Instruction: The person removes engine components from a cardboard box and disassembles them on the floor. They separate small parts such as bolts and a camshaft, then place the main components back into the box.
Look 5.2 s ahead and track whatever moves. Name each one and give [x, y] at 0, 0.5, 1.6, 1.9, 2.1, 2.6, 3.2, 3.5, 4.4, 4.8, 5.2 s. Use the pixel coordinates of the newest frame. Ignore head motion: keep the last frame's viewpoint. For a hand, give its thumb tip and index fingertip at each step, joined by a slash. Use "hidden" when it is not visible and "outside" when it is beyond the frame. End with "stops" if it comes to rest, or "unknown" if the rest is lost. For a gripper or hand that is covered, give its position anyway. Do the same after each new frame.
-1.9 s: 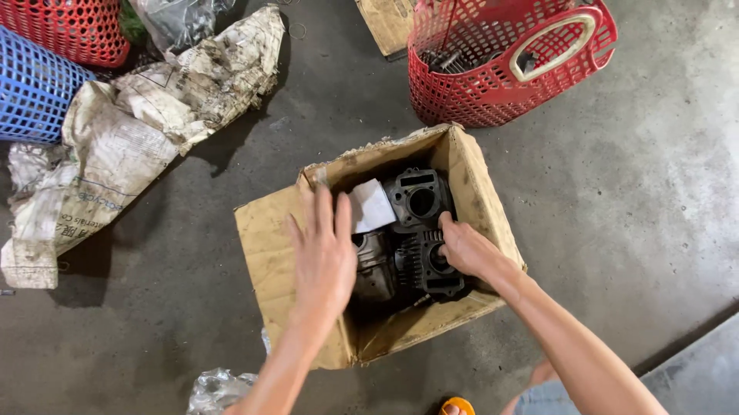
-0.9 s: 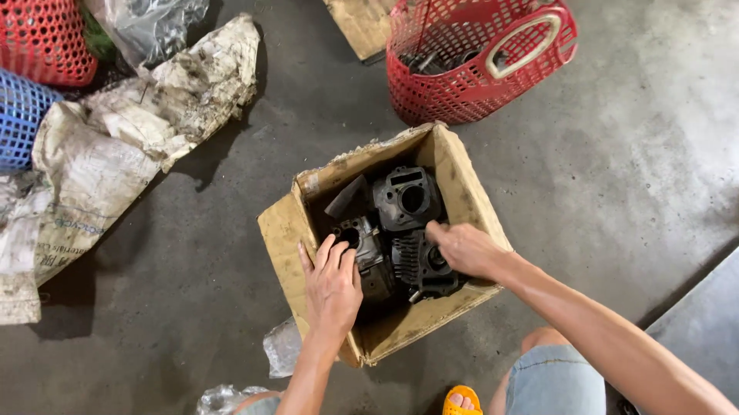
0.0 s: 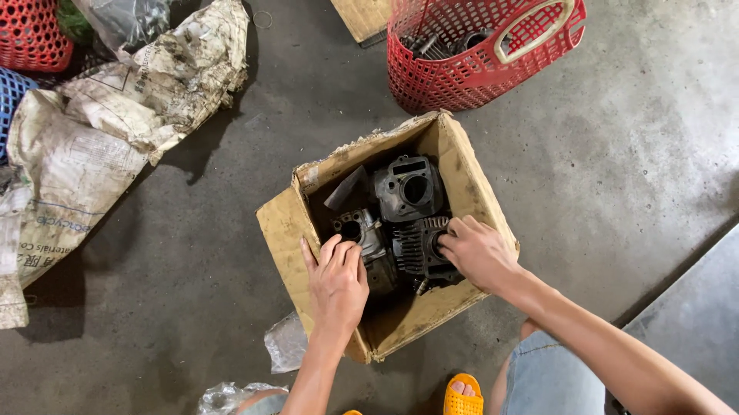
dark finned engine cylinder and head assembly: [424, 251] [425, 249] [432, 251] [431, 264] [428, 262] [439, 258] [627, 231] [618, 297] [546, 280] [565, 265] [551, 265]
shiny steel rocker pin: [421, 287] [421, 287] [421, 287] [421, 287] [423, 290] [429, 299] [522, 318] [573, 328] hidden hidden hidden
left hand: [360, 257]/[360, 249] [362, 256]/[360, 248] [360, 256]/[363, 247] [356, 259]/[359, 254] [348, 260]/[351, 255] [342, 256]/[341, 229] [345, 263]/[349, 236] [353, 255]/[362, 235] [544, 363]/[552, 345] [553, 299]/[551, 272] [546, 295]/[515, 262]
right hand: [441, 247]/[445, 243] [453, 251]/[453, 248] [453, 243]/[450, 225] [451, 255]/[437, 226] [450, 249]/[434, 224] [466, 233]/[439, 214] outside/[712, 166] [682, 287]/[643, 260] [567, 246]/[545, 240] [588, 233]/[580, 220] [582, 282]/[577, 273]

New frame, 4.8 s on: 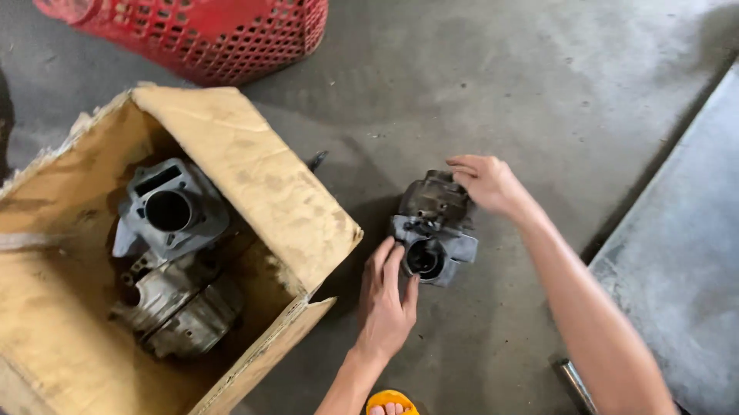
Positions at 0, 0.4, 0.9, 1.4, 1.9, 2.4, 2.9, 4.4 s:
dark finned engine cylinder and head assembly: [435, 228] [436, 229] [429, 289] [435, 290] [436, 287] [434, 290] [426, 294] [426, 294]
left hand: [416, 279]/[403, 248] [434, 266]/[397, 236] [424, 326]/[383, 292] [411, 299]/[415, 265] [428, 291]/[413, 259] [423, 289]/[417, 269] [412, 310]/[418, 299] [415, 280]/[409, 270]
right hand: [463, 178]/[454, 165] [468, 239]/[468, 227] [459, 300]/[462, 276] [458, 306]/[474, 279] [446, 293]/[448, 287] [448, 286]/[445, 281] [442, 288]/[441, 280] [438, 268]/[437, 264]

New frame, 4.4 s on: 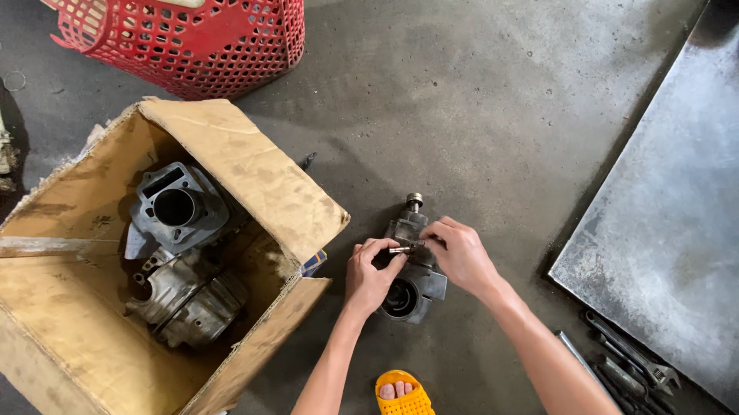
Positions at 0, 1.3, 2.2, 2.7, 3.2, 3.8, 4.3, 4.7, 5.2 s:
left hand: [405, 258]/[400, 250] [402, 246]/[403, 243] [392, 249]/[396, 243] [392, 255]/[393, 246] [395, 250]/[393, 245] [400, 249]/[403, 248] [398, 243]/[401, 247] [391, 236]/[393, 236] [401, 246]/[403, 243]
right hand: [426, 245]/[425, 242] [422, 239]/[416, 234] [420, 251]/[417, 248] [404, 229]/[399, 227] [392, 235]/[392, 230] [398, 247]/[398, 245] [400, 235]/[403, 234] [414, 233]/[412, 218] [395, 228]/[399, 229]

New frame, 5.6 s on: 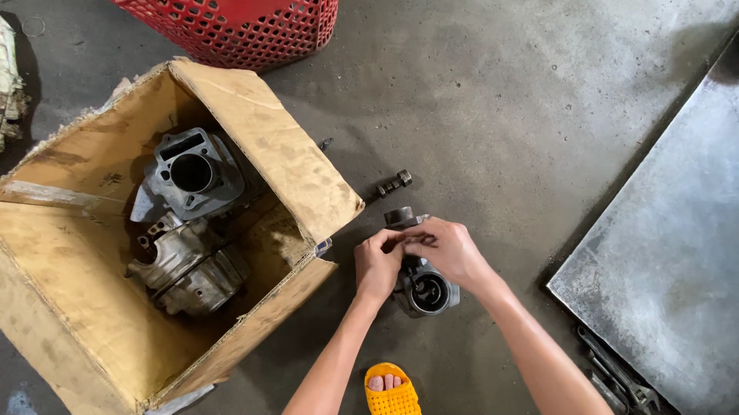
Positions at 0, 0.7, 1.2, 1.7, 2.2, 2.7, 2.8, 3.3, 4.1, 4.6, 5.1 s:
dark rocker arms: hidden hidden hidden hidden [419, 282] [423, 285] [427, 295] [428, 298] [423, 290] [434, 307] [425, 322]
shiny steel rocker pin: hidden hidden [400, 276] [400, 280] [396, 279] [387, 266] [391, 272] [402, 287] [391, 283] [409, 295] [408, 315]
left hand: [401, 244]/[403, 238] [418, 264]/[407, 250] [404, 283]/[398, 285] [405, 290]/[400, 285] [401, 285]/[402, 286] [399, 270]/[397, 270] [402, 278]/[402, 280] [411, 294]/[407, 296] [403, 291]/[406, 281] [423, 309]/[425, 303] [409, 331]/[411, 327]
right hand: [406, 252]/[407, 239] [419, 231]/[419, 223] [459, 271]/[470, 254] [433, 300]/[440, 278] [424, 302]/[427, 277] [414, 292]/[422, 276] [423, 306]/[426, 285] [422, 314]/[423, 285] [420, 304]/[421, 281] [431, 307]/[425, 295] [429, 319]/[422, 311]

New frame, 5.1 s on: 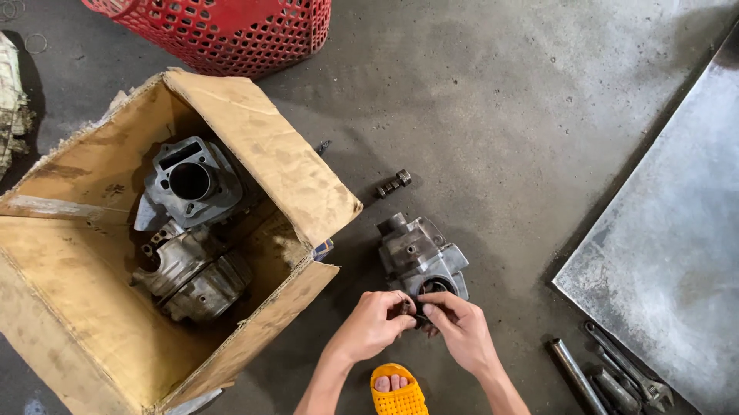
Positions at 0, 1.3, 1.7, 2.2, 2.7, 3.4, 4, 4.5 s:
dark rocker arms: [424, 314] [492, 262] [503, 268] stops
shiny steel rocker pin: [406, 307] [383, 279] [419, 291] [398, 270] [410, 279] [465, 315] [458, 298] hidden
thin tie wire: hidden hidden hidden [380, 263] [436, 306] hidden hidden [456, 270]
left hand: [407, 322]/[410, 319] [393, 292]/[399, 278] [420, 304]/[430, 285] [410, 279]/[415, 267] [415, 282]/[423, 279] [456, 311]/[456, 296] [453, 288]/[458, 277] [454, 260]/[456, 255]
right hand: [428, 311]/[421, 303] [493, 272]/[498, 265] [483, 289]/[479, 263] [463, 294]/[466, 293] [465, 313]/[465, 313] [484, 326]/[483, 323] [464, 306]/[463, 288] [458, 280]/[457, 279]

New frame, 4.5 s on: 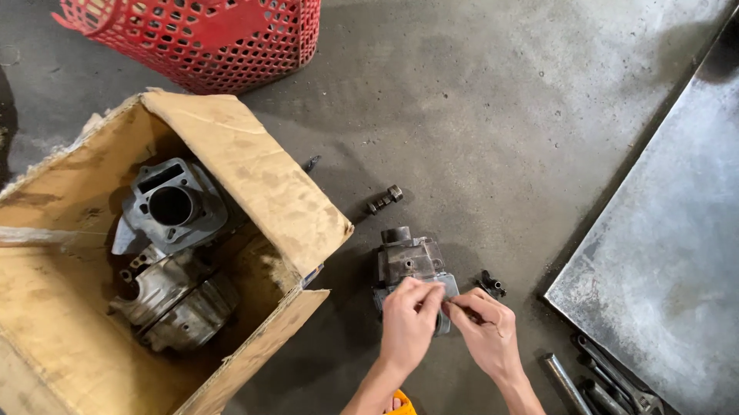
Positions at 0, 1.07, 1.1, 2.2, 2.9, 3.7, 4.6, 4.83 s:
shiny steel rocker pin: hidden hidden hidden [413, 240] [411, 239] [407, 238] [396, 238] [396, 238]
thin tie wire: [446, 301] [456, 257] [456, 256] hidden hidden hidden hidden hidden
left hand: [444, 293]/[445, 287] [400, 266]/[405, 267] [398, 265]/[403, 266] [407, 239]/[405, 236] [409, 238]/[402, 235] [405, 236]/[404, 237] [388, 232]/[392, 237] [392, 227]/[393, 230]
right hand: [448, 310]/[447, 308] [471, 264]/[468, 263] [472, 263]/[469, 262] [444, 271]/[445, 259] [430, 269]/[430, 269] [414, 249]/[417, 247] [435, 264]/[428, 253] [413, 274]/[408, 259]

